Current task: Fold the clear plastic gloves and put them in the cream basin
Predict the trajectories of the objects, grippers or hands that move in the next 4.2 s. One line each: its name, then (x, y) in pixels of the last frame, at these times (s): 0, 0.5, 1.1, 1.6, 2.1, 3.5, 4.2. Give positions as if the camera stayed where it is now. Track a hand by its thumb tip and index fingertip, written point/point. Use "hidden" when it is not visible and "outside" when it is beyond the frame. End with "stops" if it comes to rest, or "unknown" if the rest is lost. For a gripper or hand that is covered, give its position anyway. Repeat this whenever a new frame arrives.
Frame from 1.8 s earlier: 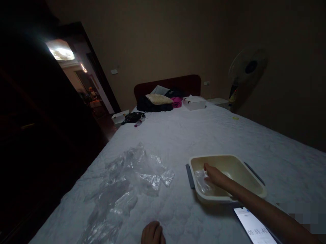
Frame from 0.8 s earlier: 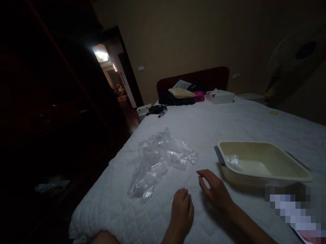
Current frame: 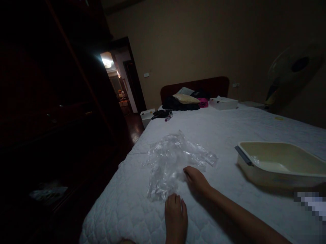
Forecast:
clear plastic glove: (176, 173) (210, 184) (222, 212) (220, 212) (221, 220) (229, 213) (226, 200)
left hand: (180, 201)/(183, 197) (189, 196)/(191, 193) (212, 205)/(213, 207) (196, 197)/(200, 198) (205, 207)/(207, 208) (205, 199)/(205, 195) (210, 196)/(207, 191)
right hand: (186, 173)/(183, 174) (226, 177)/(221, 176) (225, 196)/(221, 195) (239, 197)/(236, 189) (220, 199)/(217, 185) (237, 192)/(236, 184) (235, 182)/(234, 184)

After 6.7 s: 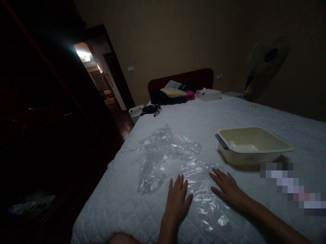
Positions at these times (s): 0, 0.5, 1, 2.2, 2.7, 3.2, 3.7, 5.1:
clear plastic glove: (203, 190) (206, 191) (204, 182) (205, 184) (206, 186) (206, 183) stops
left hand: (191, 195)/(189, 181) (188, 197)/(191, 186) (195, 209)/(201, 206) (198, 202)/(199, 197) (200, 207)/(206, 202) (205, 210)/(208, 207) (207, 214)/(208, 210) (204, 210)/(208, 207)
right hand: (212, 189)/(209, 175) (225, 186)/(219, 178) (212, 213)/(202, 209) (206, 193)/(205, 193) (222, 206)/(215, 202) (221, 210)/(211, 206) (215, 202)/(209, 194) (234, 202)/(223, 199)

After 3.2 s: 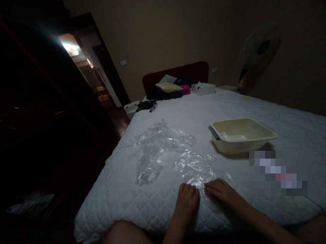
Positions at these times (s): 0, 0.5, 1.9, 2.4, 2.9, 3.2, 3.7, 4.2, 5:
clear plastic glove: (199, 171) (198, 171) (198, 171) (201, 173) (204, 175) (204, 171) stops
left hand: (198, 194)/(201, 192) (200, 197)/(201, 194) (197, 194)/(200, 192) (198, 201)/(200, 191) (203, 202)/(205, 195) (203, 201)/(205, 196) (203, 201)/(205, 195) (207, 200)/(211, 194) (213, 202)/(215, 196)
right hand: (212, 193)/(203, 191) (207, 187)/(202, 181) (224, 185)/(214, 184) (222, 194)/(213, 190) (221, 195)/(212, 193) (215, 191)/(209, 185) (211, 191)/(204, 187) (231, 184)/(224, 181) (223, 185)/(219, 184)

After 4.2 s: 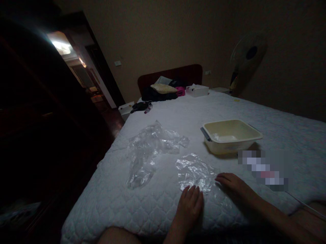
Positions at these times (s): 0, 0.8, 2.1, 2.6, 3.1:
left hand: (199, 201)/(202, 194) (204, 202)/(206, 196) (203, 205)/(203, 193) stops
right hand: (221, 184)/(215, 181) (213, 186)/(210, 185) (226, 179)/(219, 173) (224, 175)/(215, 171) (217, 170)/(210, 167)

